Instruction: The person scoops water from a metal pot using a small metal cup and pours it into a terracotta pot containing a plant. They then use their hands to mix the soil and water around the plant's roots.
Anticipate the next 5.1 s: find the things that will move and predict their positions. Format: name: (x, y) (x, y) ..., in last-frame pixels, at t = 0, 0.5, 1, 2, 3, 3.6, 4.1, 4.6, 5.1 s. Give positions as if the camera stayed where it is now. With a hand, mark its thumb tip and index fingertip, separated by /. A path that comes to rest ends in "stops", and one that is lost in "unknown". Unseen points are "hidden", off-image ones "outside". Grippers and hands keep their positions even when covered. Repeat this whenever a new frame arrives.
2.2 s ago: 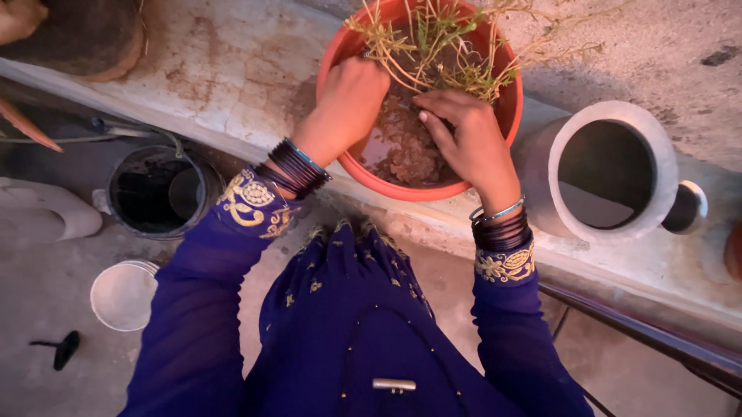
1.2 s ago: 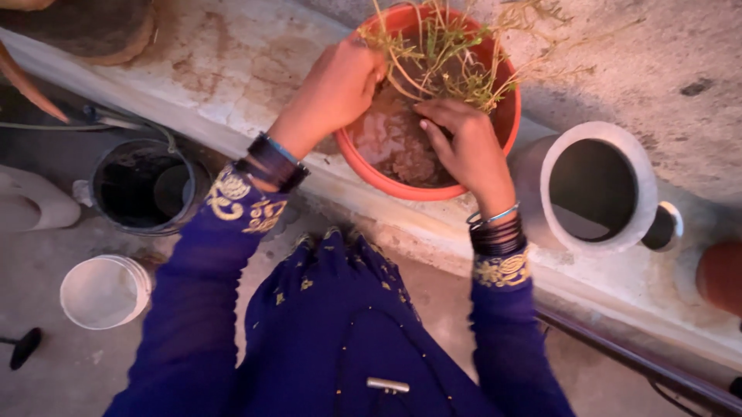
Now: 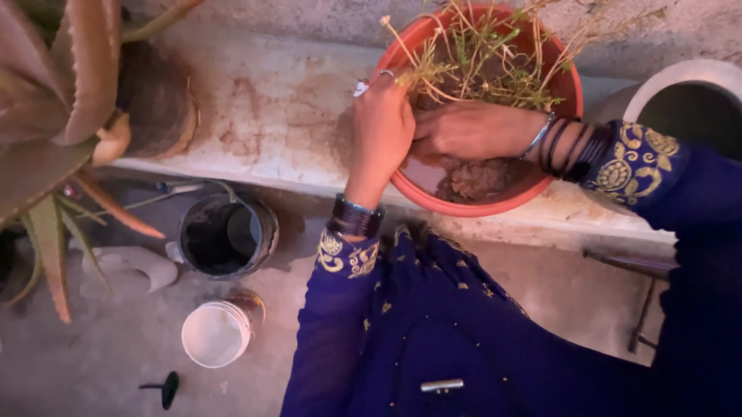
right hand: (436, 159)/(411, 150) (433, 142)/(405, 142) (441, 138)/(428, 135) (433, 160)/(416, 157) (446, 165)/(457, 158) (455, 174)/(423, 155) (422, 170)/(436, 162) (413, 164)/(421, 155) (415, 176)/(426, 165)

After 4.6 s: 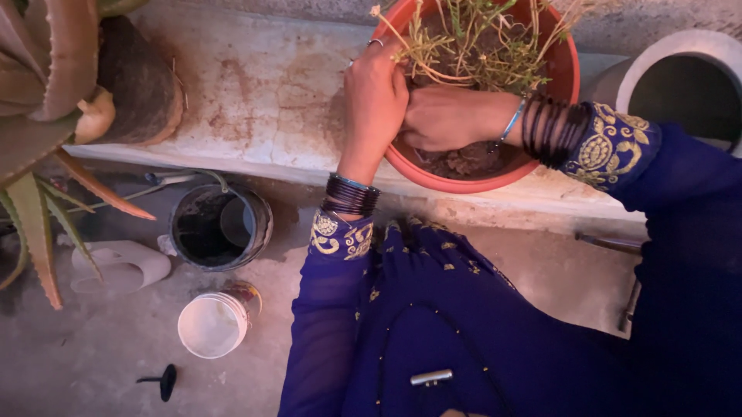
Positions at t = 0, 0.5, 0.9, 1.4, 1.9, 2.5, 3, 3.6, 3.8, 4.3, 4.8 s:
right hand: (410, 138)/(417, 129) (412, 149)/(423, 138) (445, 167)/(456, 158) (449, 162)/(445, 149) (430, 140)/(438, 138) (415, 137)/(409, 129) (405, 143)/(404, 131) (409, 150)/(412, 136) (427, 154)/(441, 148) (492, 161)/(459, 149) (453, 146)/(454, 133)

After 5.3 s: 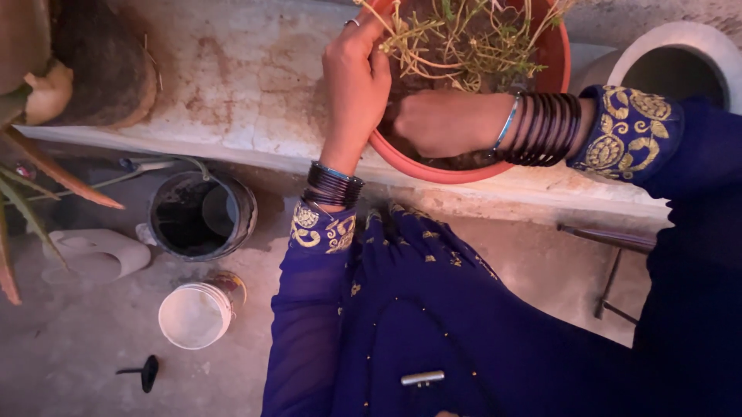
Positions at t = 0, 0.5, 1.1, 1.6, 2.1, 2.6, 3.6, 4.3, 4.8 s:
terracotta pot with plant: (463, 75) (463, 75) (463, 75) (463, 75) (463, 75) (463, 75) (463, 75) (446, 68) (440, 58)
left hand: (372, 50)/(388, 12) (371, 47)/(387, 8) (367, 46)/(386, 13) (369, 44)/(387, 12) (374, 45)/(390, 10) (384, 42)/(397, 21) (390, 32)/(399, 8) outside (373, 132)/(389, 84)
right hand: (423, 140)/(430, 135) (403, 137)/(415, 129) (403, 143)/(419, 131) (426, 154)/(446, 145) (456, 140)/(455, 140) (496, 131)/(481, 124) (472, 120)/(474, 106) (485, 113)/(486, 110) (513, 7)/outside

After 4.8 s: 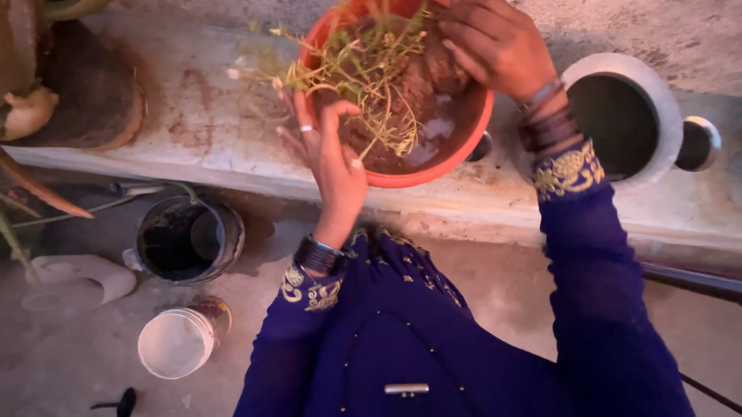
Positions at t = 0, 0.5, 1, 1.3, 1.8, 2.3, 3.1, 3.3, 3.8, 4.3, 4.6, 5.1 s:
left hand: (342, 153)/(353, 109) (386, 131)/(372, 128) (393, 142)/(394, 130) (435, 140)/(423, 136) (371, 113)/(373, 42) (375, 119)/(370, 48) (382, 116)/(372, 55) (380, 117)/(372, 54) (386, 117)/(377, 55) (393, 118)/(395, 58) (396, 117)/(398, 56) (397, 116)/(403, 55)
right hand: (458, 43)/(454, 30) (438, 89)/(439, 84) (457, 114)/(450, 104) (473, 70)/(459, 62) (432, 105)/(439, 107) (429, 117)/(436, 122) (412, 125)/(427, 134) (413, 127)/(428, 134) (412, 127)/(426, 138) (424, 116)/(437, 121) (444, 100)/(445, 96) (442, 112)/(441, 103)

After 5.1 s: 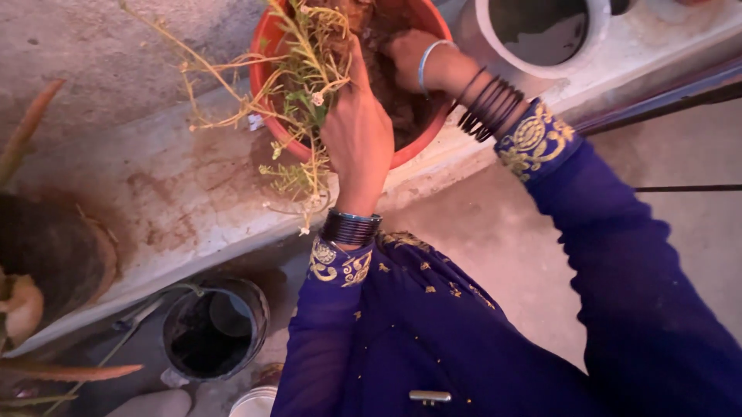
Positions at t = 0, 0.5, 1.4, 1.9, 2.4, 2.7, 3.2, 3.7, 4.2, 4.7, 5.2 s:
left hand: (368, 96)/(347, 34) (363, 100)/(348, 31) (369, 109)/(366, 52) (370, 102)/(367, 59) (364, 106)/(364, 46) (363, 101)/(367, 55) (363, 101)/(367, 56) (362, 110)/(369, 60) (366, 111)/(370, 58) (365, 112)/(362, 60) (370, 114)/(357, 58)
right hand: (402, 71)/(397, 63) (396, 75)/(403, 76) (403, 92)/(411, 87) (417, 124)/(398, 110) (407, 76)/(409, 60) (412, 52)/(407, 51) (409, 75)/(406, 71) (402, 71)/(387, 67) (404, 57)/(398, 52) (392, 68)/(390, 54) (402, 76)/(396, 72)

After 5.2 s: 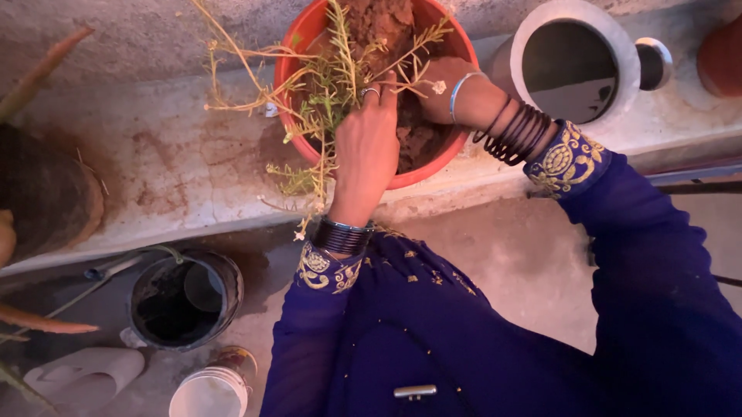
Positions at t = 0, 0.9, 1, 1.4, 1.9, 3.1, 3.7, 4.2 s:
left hand: (385, 125)/(384, 71) (380, 116)/(389, 72) (378, 117)/(388, 74) (383, 114)/(388, 92) (380, 114)/(386, 85) (376, 107)/(385, 64) stops
right hand: (422, 96)/(417, 91) (420, 118)/(414, 112) (423, 109)/(412, 105) (425, 120)/(414, 114) (427, 127)/(415, 126) (420, 103)/(410, 90) (416, 119)/(411, 109) (425, 119)/(420, 109)

